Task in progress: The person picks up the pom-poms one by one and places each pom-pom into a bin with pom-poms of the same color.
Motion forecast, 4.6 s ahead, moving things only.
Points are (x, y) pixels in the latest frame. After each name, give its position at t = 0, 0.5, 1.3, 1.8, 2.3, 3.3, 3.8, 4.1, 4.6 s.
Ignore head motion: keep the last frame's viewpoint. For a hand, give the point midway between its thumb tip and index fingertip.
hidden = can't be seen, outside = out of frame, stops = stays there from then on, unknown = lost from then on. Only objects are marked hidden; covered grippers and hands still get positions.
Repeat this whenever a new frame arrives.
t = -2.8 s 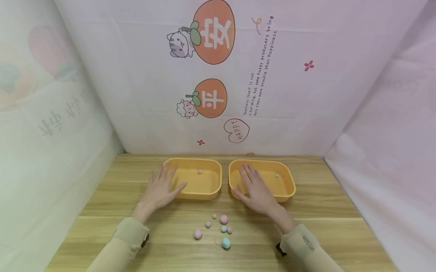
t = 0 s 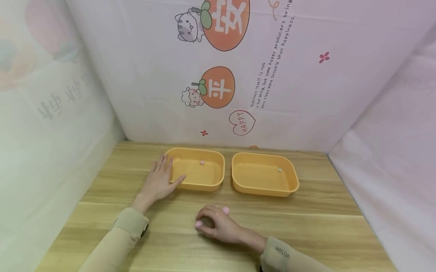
large pink pom-pom: (199, 224) (198, 226) (203, 218) (206, 213) (209, 203) (213, 184) (213, 178) (211, 175) (209, 168)
right hand: (201, 225) (199, 227) (204, 219) (205, 213) (208, 204) (213, 185) (213, 178) (213, 175) (210, 168)

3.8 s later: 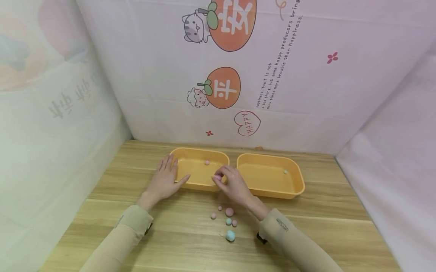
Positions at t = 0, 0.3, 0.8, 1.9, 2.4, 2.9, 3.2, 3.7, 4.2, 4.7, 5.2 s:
large pink pom-pom: (217, 178) (216, 175) (213, 168) (210, 182) stops
right hand: (218, 179) (217, 175) (215, 169) (214, 169) (217, 180) (217, 193) (218, 200) (228, 205) (232, 208) (231, 210) (231, 212)

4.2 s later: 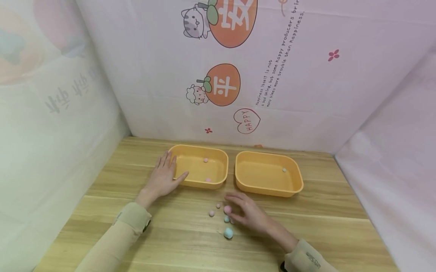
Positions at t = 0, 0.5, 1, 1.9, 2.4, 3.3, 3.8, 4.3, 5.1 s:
large pink pom-pom: (228, 209) (227, 210) (228, 209) (229, 204) (229, 198) (225, 186) (224, 180) (221, 172) (218, 163)
right hand: (231, 206) (230, 208) (230, 210) (231, 204) (231, 198) (227, 187) (226, 181) (223, 172) (220, 162)

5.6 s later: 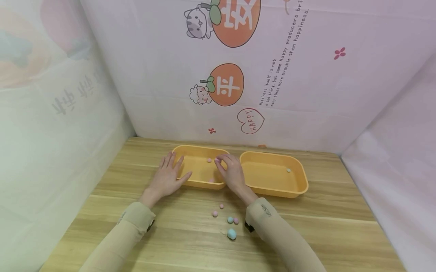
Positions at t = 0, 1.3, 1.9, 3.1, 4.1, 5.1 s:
large pink pom-pom: (217, 161) (200, 173) stops
small pink pom-pom: (236, 221) (236, 221) (236, 221) (236, 221) (238, 220) (243, 205)
right hand: (220, 161) (229, 183) (239, 199) (239, 220) (240, 221) (246, 206)

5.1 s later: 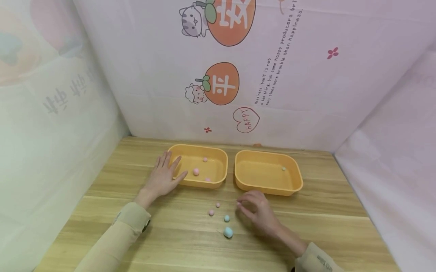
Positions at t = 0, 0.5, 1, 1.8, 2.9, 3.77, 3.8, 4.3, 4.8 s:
small pink pom-pom: (239, 203) (239, 194) (236, 184) (231, 168) (216, 158) (210, 159) stops
right hand: (242, 204) (242, 194) (239, 185) (233, 169) (219, 158) (221, 163) (221, 163) (224, 177) (221, 190)

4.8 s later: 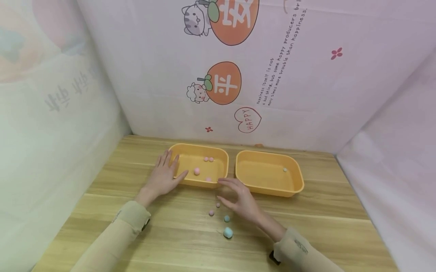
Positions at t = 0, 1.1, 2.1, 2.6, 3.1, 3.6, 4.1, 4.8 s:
small pink pom-pom: (211, 212) (211, 212) (211, 212) (213, 207) (216, 197) (218, 189) (221, 177) (220, 166)
right hand: (222, 191) (214, 211) (214, 213) (216, 209) (220, 199) (222, 191) (225, 178) (224, 166)

